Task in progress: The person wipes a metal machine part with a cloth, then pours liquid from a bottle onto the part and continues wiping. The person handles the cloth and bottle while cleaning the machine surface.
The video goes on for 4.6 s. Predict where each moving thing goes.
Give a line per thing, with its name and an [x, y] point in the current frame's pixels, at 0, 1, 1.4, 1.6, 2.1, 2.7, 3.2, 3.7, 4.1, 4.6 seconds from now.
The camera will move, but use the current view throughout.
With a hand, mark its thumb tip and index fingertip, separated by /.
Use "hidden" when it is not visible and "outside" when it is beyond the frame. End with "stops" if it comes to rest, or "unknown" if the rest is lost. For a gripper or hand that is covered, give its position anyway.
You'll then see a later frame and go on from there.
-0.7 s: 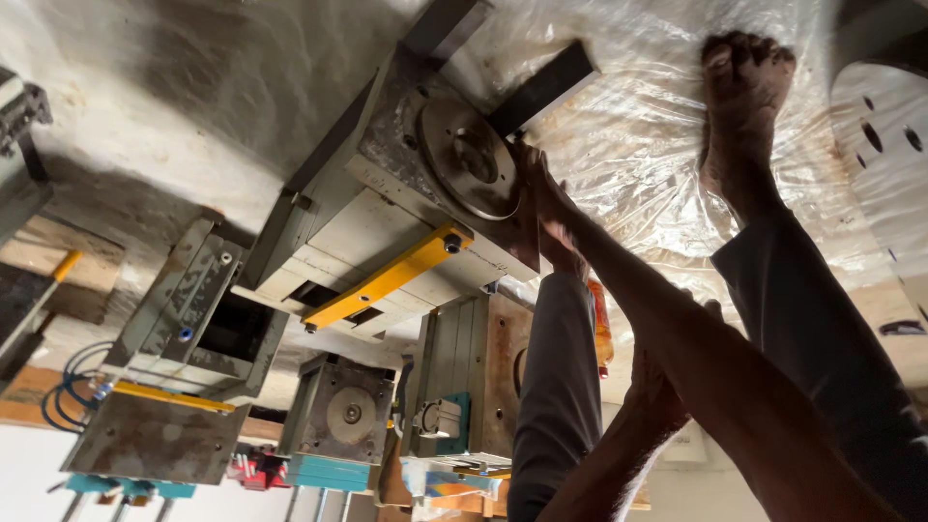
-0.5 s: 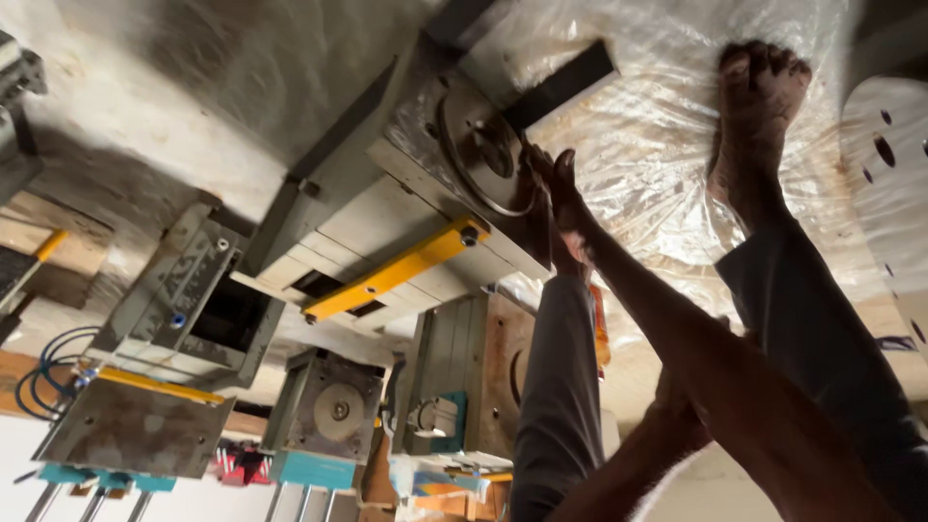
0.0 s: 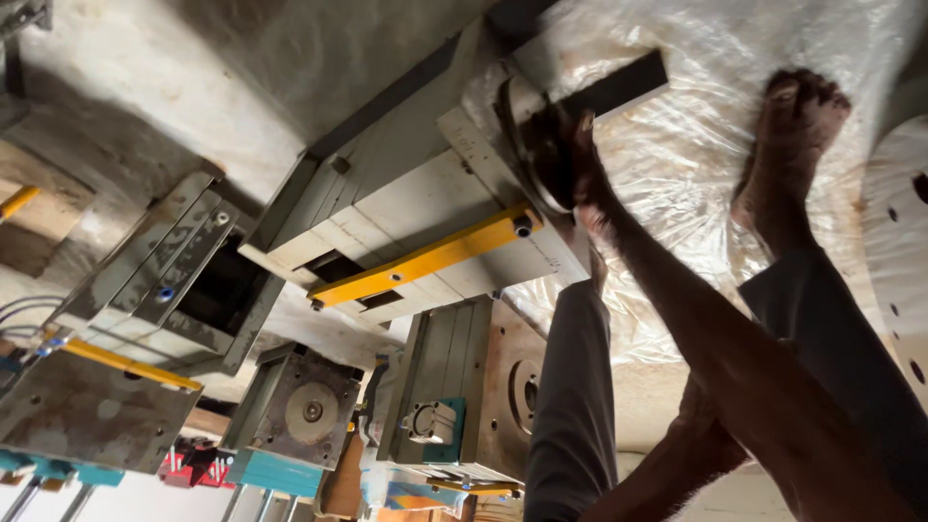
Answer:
left hand: [796, 420]/[779, 373] [787, 387]/[779, 338] [795, 387]/[781, 337] [809, 378]/[798, 314] [826, 398]/[825, 316] [841, 420]/[820, 337] [836, 416]/[798, 339] [807, 414]/[783, 350] [791, 395]/[781, 339] [791, 393]/[772, 335]
right hand: [593, 98]/[533, 89] [485, 122]/[469, 65] [493, 58]/[491, 62] [524, 81]/[495, 47] [531, 104]/[498, 30] [580, 224]/[549, 158] [585, 279]/[577, 227] [594, 264]/[578, 215] [556, 289]/[556, 214] [571, 288]/[565, 226]

